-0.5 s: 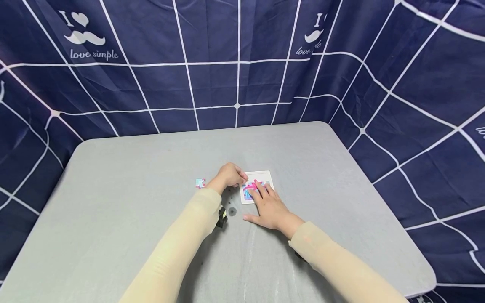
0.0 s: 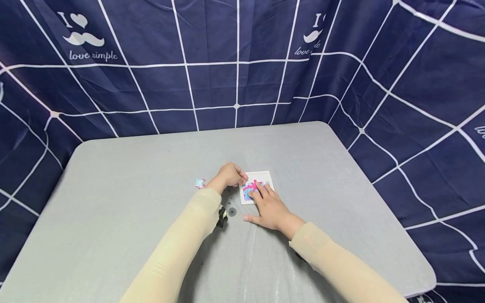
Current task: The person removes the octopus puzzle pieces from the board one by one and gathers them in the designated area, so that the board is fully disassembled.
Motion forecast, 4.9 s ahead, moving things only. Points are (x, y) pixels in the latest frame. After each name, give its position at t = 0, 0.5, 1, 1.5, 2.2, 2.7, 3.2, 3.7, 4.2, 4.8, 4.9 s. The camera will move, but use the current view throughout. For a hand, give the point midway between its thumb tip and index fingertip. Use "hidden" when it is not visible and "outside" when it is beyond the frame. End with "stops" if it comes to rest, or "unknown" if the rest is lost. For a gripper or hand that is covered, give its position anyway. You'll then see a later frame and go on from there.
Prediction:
pink and blue edge puzzle piece: (248, 186) (248, 186) (249, 186) (248, 186) (241, 183) (225, 183) (208, 191) (201, 198) stops
left hand: (253, 182) (253, 182) (253, 185) (253, 185) (245, 181) (228, 180) (211, 188) (204, 195) (203, 197) stops

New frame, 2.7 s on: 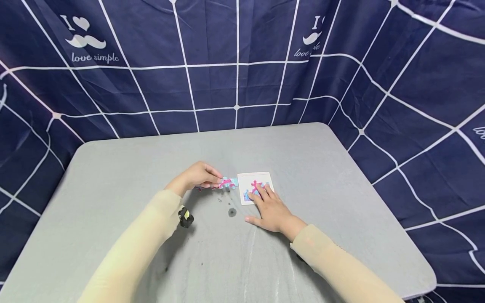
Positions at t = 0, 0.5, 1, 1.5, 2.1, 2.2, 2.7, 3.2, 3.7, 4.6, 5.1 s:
pink and blue edge puzzle piece: (225, 183) (208, 191) (201, 198) stops
left hand: (228, 181) (211, 188) (204, 196) (203, 198) (200, 197) (200, 197) (200, 194) (215, 190) (246, 184) (257, 180) (258, 181)

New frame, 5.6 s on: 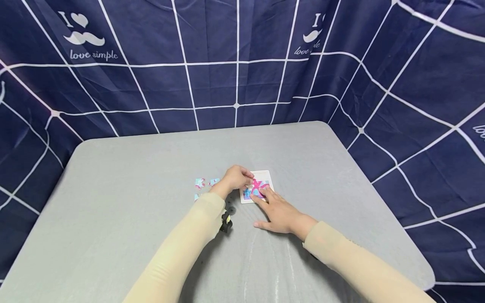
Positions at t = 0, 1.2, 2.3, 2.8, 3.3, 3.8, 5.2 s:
pink octopus centre puzzle piece: (257, 184) (257, 184) (256, 182) (250, 180) (237, 180) (226, 185) (218, 194)
left hand: (260, 181) (259, 181) (258, 182) (254, 179) (241, 178) (229, 183) (220, 194)

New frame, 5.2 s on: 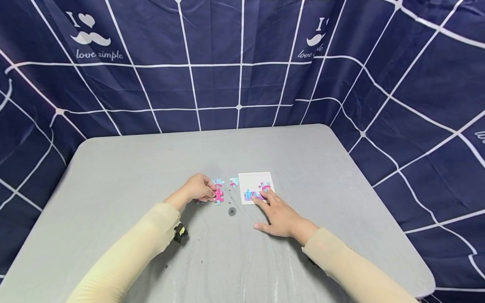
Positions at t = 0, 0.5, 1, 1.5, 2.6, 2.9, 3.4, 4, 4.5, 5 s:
blue puzzle piece with pink tentacle: (265, 186) (265, 186) (265, 186) (265, 186) (265, 186) (265, 186) (265, 186) (267, 186) (266, 184) (254, 182)
left hand: (221, 195) (221, 194) (236, 188) (254, 182) (268, 184) (268, 184) (268, 184) (270, 188) (269, 185) (259, 181)

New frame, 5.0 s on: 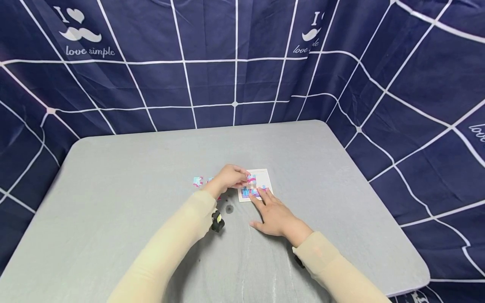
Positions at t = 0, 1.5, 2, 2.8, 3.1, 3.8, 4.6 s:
blue puzzle piece with pink tentacle: (251, 179) (230, 192) stops
left hand: (256, 178) (234, 192) (233, 193) (241, 190) (247, 190) (252, 187) (253, 187)

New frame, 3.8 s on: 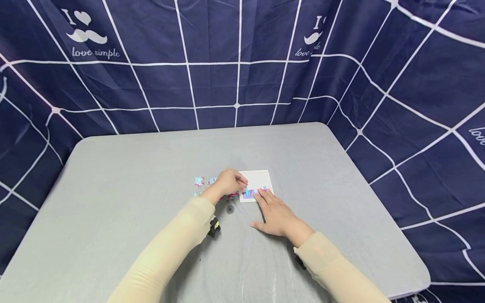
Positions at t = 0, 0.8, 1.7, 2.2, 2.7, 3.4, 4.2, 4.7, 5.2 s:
blue and purple corner puzzle piece: (248, 194) (248, 194) (249, 195) (244, 194) (228, 192) (208, 200) (198, 213) stops
left hand: (253, 188) (254, 188) (255, 190) (249, 189) (234, 188) (212, 195) (201, 208) (201, 209) (202, 204)

